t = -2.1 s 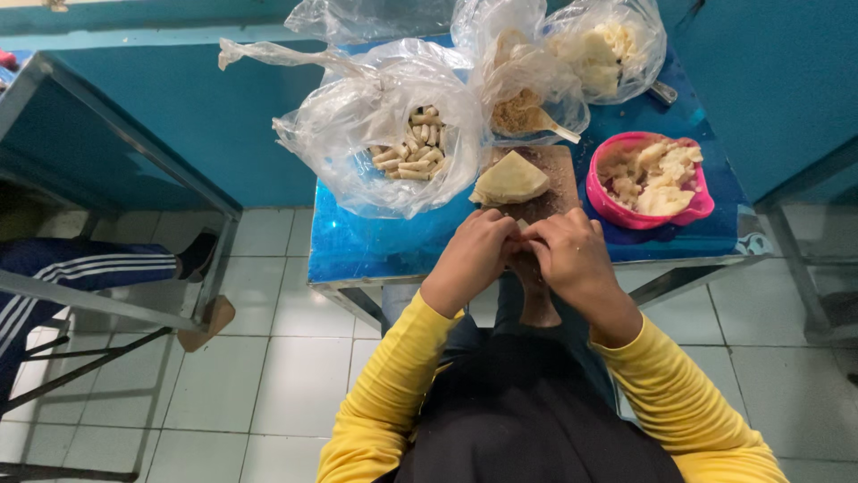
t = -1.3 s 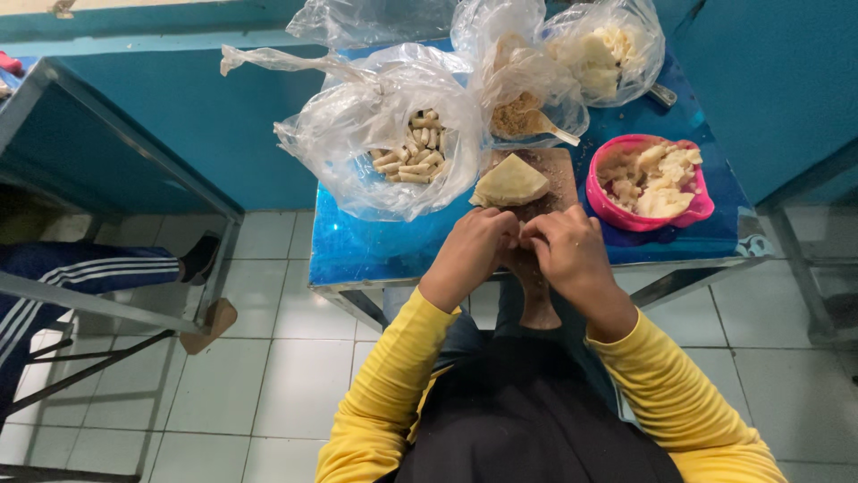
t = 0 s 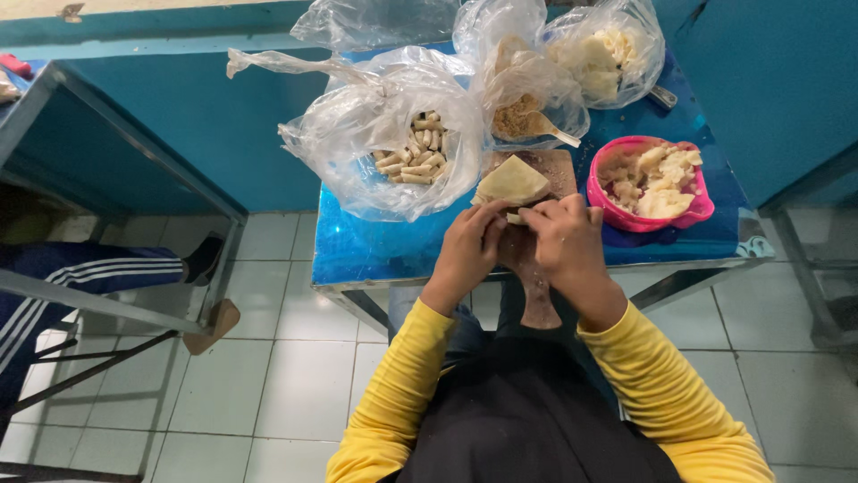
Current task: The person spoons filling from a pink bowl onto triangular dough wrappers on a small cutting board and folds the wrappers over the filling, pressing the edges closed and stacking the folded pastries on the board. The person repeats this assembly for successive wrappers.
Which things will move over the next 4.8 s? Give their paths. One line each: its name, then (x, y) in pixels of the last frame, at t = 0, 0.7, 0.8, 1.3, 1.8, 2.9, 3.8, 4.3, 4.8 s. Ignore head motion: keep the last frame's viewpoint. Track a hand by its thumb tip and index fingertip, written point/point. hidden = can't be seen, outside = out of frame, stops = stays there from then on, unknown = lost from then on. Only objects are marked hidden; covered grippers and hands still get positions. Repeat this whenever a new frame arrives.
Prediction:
small rolled pastry: (513, 219) (467, 199) (435, 176) hidden hidden hidden hidden hidden hidden
triangular dough wrapper: (512, 181) (512, 181) (512, 181) (512, 181) (525, 180) (534, 230) stops
left hand: (500, 227)/(510, 201) (466, 209)/(466, 188) (443, 191)/(438, 169) (493, 184)/(501, 162) (502, 174)/(502, 163) (525, 230)/(530, 194) (524, 230)/(522, 210) (523, 229)/(520, 212) (524, 228)/(518, 240)
right hand: (533, 228)/(521, 212) (567, 199)/(565, 202) (568, 197)/(565, 203) (574, 194)/(566, 199) (569, 196)/(559, 200) (603, 193)/(603, 181) (659, 226)/(654, 213) (625, 231)/(619, 197) (566, 227)/(535, 202)

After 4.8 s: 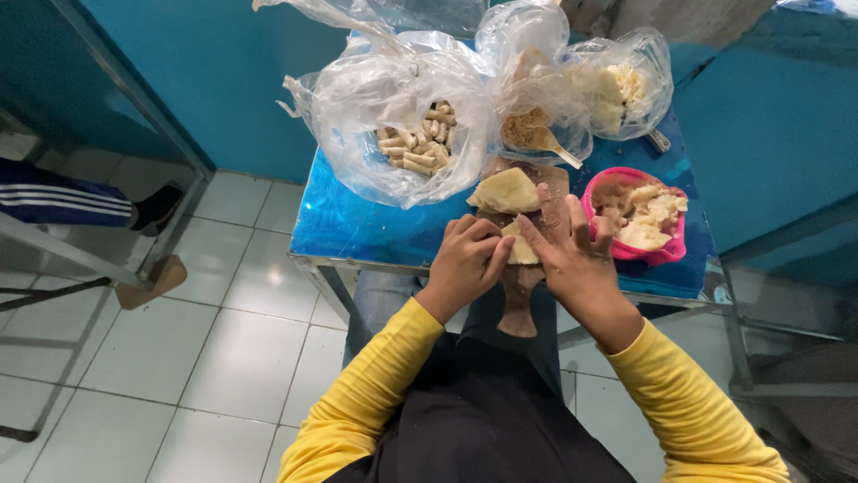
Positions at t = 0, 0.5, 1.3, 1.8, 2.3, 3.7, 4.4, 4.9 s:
right hand: (549, 247)/(525, 217) (559, 248)/(529, 226) (557, 233)/(532, 219) (533, 236)/(517, 215) (552, 266)/(518, 239) (559, 254)/(531, 230) (544, 278)/(514, 248) (574, 270)/(542, 240)

